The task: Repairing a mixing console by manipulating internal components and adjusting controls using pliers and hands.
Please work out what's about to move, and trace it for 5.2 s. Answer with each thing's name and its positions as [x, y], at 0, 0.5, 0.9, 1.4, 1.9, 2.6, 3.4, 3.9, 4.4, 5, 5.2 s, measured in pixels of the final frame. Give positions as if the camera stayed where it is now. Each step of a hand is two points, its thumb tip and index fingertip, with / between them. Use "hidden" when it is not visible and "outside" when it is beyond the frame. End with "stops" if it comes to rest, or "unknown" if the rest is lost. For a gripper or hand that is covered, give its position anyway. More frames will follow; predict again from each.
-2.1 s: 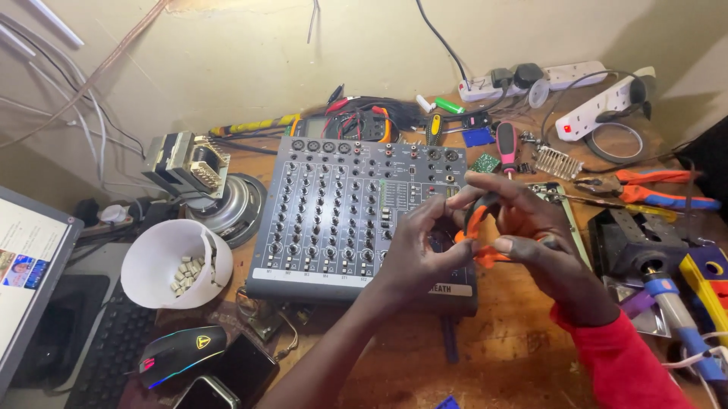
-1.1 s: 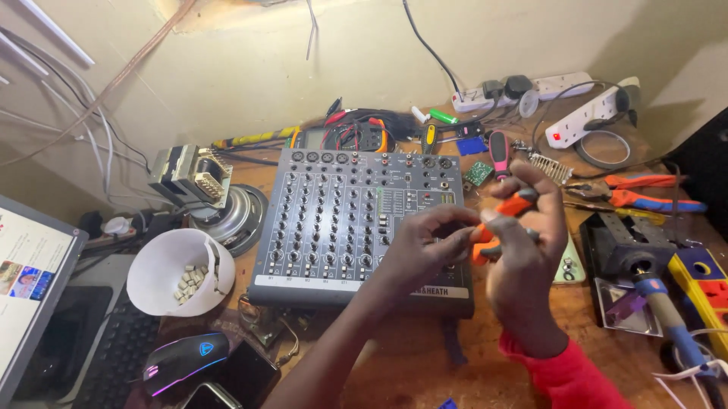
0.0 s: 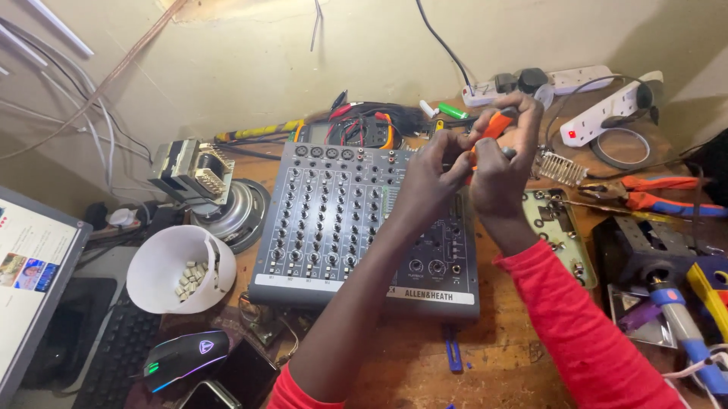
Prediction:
orange-handled pliers: [485, 139] [470, 147] [470, 144] [466, 147] [474, 137] [467, 147] [558, 138] [510, 201] [500, 221] stops
left hand: [469, 154]/[466, 147] [461, 154]/[457, 137] [456, 155]/[451, 141] [453, 156]/[441, 152] [459, 154]/[456, 146] [462, 159]/[457, 146] [454, 190]/[450, 191] [454, 180]/[452, 183] [453, 194]/[447, 185] [426, 173]/[423, 164] [505, 216]/[508, 204]
right hand: [479, 147]/[498, 102] [477, 131]/[463, 80] [485, 139]/[459, 89] [469, 149]/[465, 103] [469, 129]/[490, 89] [481, 146]/[453, 105] [582, 111]/[606, 84] [502, 200]/[528, 190] [558, 236]/[543, 229] [584, 255]/[556, 237] [584, 237]/[565, 228]

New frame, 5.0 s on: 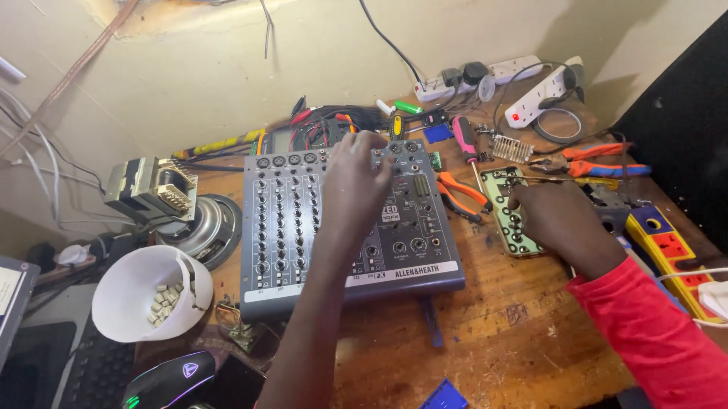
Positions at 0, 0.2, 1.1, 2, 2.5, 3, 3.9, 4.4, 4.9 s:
small metal jack nut: hidden hidden hidden [473, 159] [402, 137] [410, 154] stops
left hand: [391, 159]/[387, 152] [467, 190]/[469, 179] [516, 225]/[512, 211] [475, 165]/[466, 163] [397, 138]/[400, 130] [383, 158]/[382, 140] [392, 167]/[384, 157] stops
right hand: [540, 219]/[514, 208] [538, 202]/[521, 198] [535, 219]/[528, 211] [481, 162]/[475, 153] [407, 138]/[400, 128] [414, 156]/[409, 150] [409, 158]/[406, 154] [409, 157]/[408, 153] [403, 151]/[416, 155]

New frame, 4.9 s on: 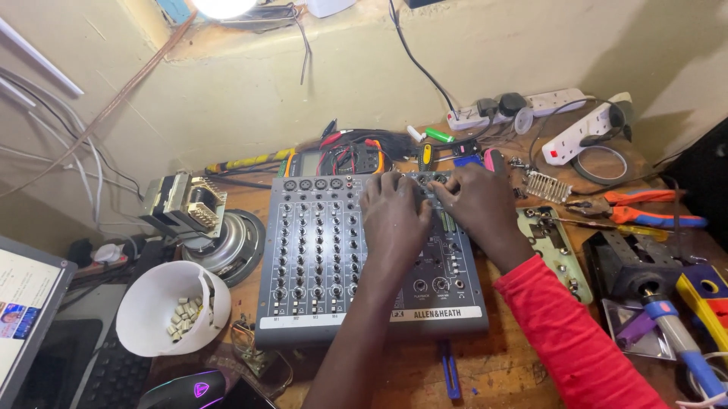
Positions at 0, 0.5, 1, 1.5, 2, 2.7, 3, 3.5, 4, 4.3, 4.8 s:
left hand: [425, 202]/[415, 190] [426, 203]/[415, 191] [424, 203]/[415, 193] [426, 204]/[415, 193] [426, 204]/[416, 194] [441, 201]/[434, 199] [441, 201]/[439, 196] [426, 194]/[417, 182] [430, 197]/[420, 184] [428, 198]/[422, 189] [449, 201]/[445, 189]
right hand: [433, 186]/[446, 191] [435, 188]/[447, 192] [442, 194]/[440, 186] [439, 196]/[441, 188] [438, 195]/[441, 185] [443, 186]/[446, 187] [445, 185]/[441, 182] [441, 186]/[448, 186] [435, 193]/[440, 191] [440, 188]/[443, 187] [535, 195]/[532, 197]

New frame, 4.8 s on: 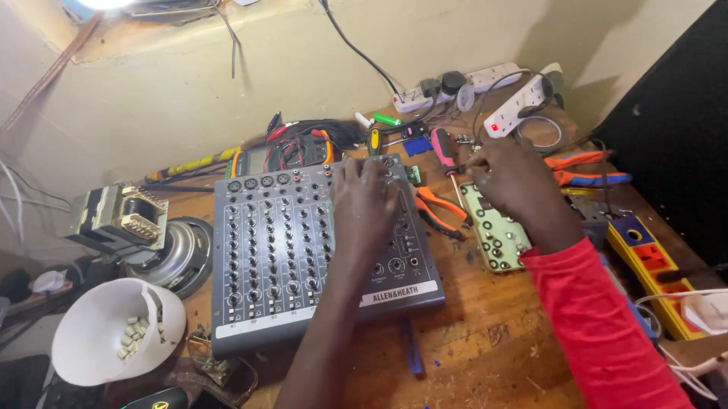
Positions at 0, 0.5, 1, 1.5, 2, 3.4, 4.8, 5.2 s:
small metal jack nut: hidden hidden hidden [448, 162] [388, 151] [362, 175] stops
left hand: [390, 184]/[385, 173] [479, 236]/[477, 220] [485, 230]/[484, 222] [446, 169]/[447, 170] [385, 154]/[392, 155] [343, 182]/[340, 172] stops
right hand: [471, 169]/[470, 171] [512, 230]/[508, 234] [513, 188]/[510, 182] [455, 166]/[454, 148] [388, 150]/[392, 139] [365, 179]/[359, 172] [362, 178]/[368, 176] [359, 180]/[362, 176]

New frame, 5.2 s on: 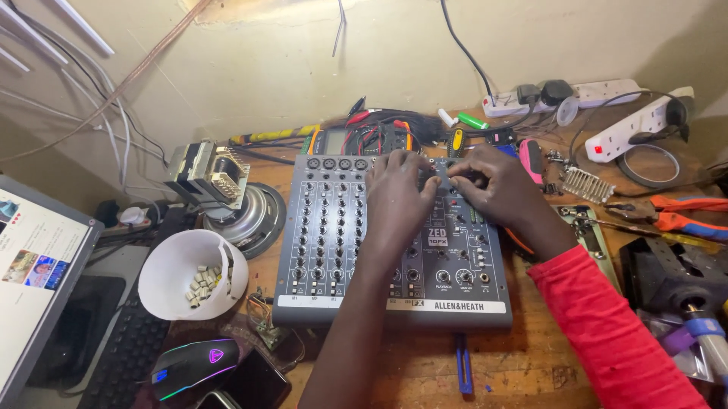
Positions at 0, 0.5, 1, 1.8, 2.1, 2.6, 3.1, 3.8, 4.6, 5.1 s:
small metal jack nut: [450, 176] [450, 173] [449, 177] [441, 174] [445, 179] [444, 177] [446, 176] [448, 176] [470, 177] [470, 177]
left hand: [435, 177]/[429, 168] [434, 180]/[428, 169] [435, 181]/[429, 171] [435, 183]/[429, 172] [428, 179]/[430, 173] [432, 180]/[433, 175] [434, 181]/[433, 176] [434, 181]/[431, 175] [545, 243]/[547, 228] [561, 244]/[563, 233]
right hand: [448, 181]/[451, 177] [451, 177]/[452, 171] [451, 184]/[453, 174] [447, 177]/[456, 176] [450, 182]/[456, 175] [447, 177]/[459, 178] [450, 179]/[452, 173] [447, 177]/[456, 181] [603, 246]/[605, 237] [605, 250]/[608, 243]

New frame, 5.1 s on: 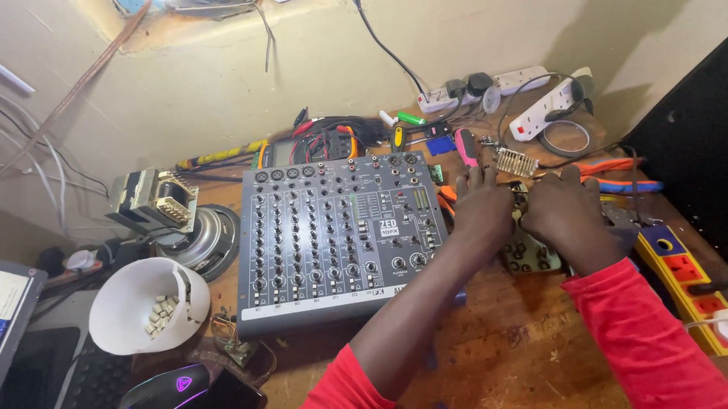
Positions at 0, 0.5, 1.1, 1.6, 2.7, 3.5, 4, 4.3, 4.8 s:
small metal jack nut: hidden hidden [483, 182] [389, 143] [379, 163] [344, 177] stops
left hand: [500, 218]/[500, 208] [494, 218]/[497, 207] [474, 172]/[476, 166] [385, 139]/[382, 129] [349, 170]/[345, 157] [342, 183]/[340, 178] [340, 186]/[348, 179] [333, 181]/[338, 174] [332, 180]/[338, 171]
right hand: [536, 217]/[538, 211] [531, 215]/[538, 209] [485, 188]/[489, 189] [392, 140]/[382, 129] [384, 171]/[378, 161] [351, 175]/[344, 167] [353, 171]/[352, 165] [350, 175]/[349, 169] [351, 176]/[352, 172]

